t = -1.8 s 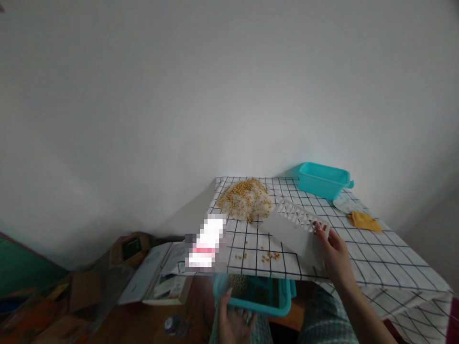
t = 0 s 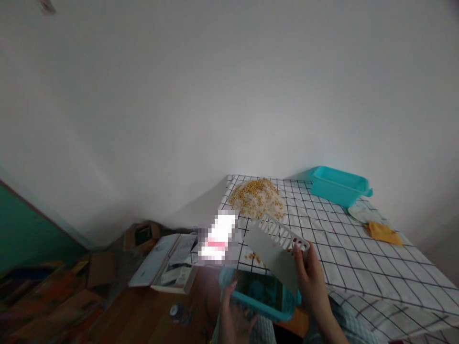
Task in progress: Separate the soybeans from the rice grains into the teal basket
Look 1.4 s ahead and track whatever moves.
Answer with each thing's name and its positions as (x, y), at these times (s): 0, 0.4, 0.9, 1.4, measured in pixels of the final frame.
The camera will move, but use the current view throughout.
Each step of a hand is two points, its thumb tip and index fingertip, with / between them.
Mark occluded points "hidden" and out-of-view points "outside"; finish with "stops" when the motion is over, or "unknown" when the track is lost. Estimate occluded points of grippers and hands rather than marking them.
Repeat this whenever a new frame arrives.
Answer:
white slotted plastic scraper: (276, 250) (275, 259) (278, 262) (310, 215)
right hand: (296, 248)/(293, 248) (297, 257)/(291, 254) (300, 260)/(293, 258) (332, 215)/(327, 211)

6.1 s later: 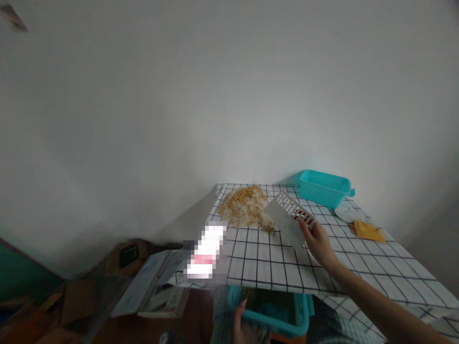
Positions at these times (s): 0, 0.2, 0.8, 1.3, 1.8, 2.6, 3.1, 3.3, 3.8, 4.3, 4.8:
white slotted plastic scraper: (289, 219) (300, 220) (298, 241) (311, 246) (314, 259) (301, 277) (309, 244) (301, 243) (282, 254) (288, 271) (280, 222)
teal basket with soybeans: (270, 311) (271, 311) (268, 308) (266, 308) (261, 308) (263, 308) (262, 310) (263, 310) (257, 309) stops
left hand: (245, 298)/(251, 302) (247, 297)/(252, 300) (241, 298)/(248, 299) (240, 300)/(246, 303) (236, 302)/(241, 302) (235, 302)/(240, 300) (235, 301)/(240, 300) (234, 301)/(240, 298) (230, 298)/(237, 297) (231, 299)/(236, 298) (232, 298)/(237, 302)
right hand: (301, 221)/(297, 217) (310, 220)/(307, 218) (312, 241)/(308, 238) (327, 249)/(322, 245) (331, 262)/(324, 252) (321, 274)/(311, 267) (326, 240)/(319, 236) (318, 239)/(311, 236) (300, 248)/(292, 244) (306, 261)/(298, 261) (290, 214)/(284, 214)

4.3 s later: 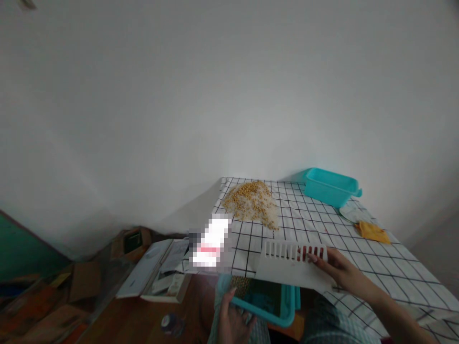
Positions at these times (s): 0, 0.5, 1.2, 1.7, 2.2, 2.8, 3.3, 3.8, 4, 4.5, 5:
white slotted plastic scraper: (293, 265) (284, 218) (290, 195) (304, 221) (282, 214) (293, 209) (294, 202) (300, 207) (299, 217) (312, 246) (299, 275)
teal basket with soybeans: (259, 299) (259, 299) (263, 301) (267, 302) (271, 304) (271, 303) (271, 303) (277, 302) (280, 301) (275, 302) (266, 299)
left hand: (233, 288)/(239, 288) (235, 288)/(239, 291) (238, 288)/(242, 291) (243, 291)/(245, 294) (245, 290)/(249, 294) stops
right hand: (311, 257)/(302, 256) (295, 210)/(289, 210) (304, 195)/(300, 193) (316, 221)/(317, 210) (288, 214)/(299, 202) (303, 213)/(298, 206) (304, 203)/(298, 198) (308, 205)/(305, 201) (308, 216)/(303, 209) (323, 248)/(315, 235) (316, 279)/(302, 260)

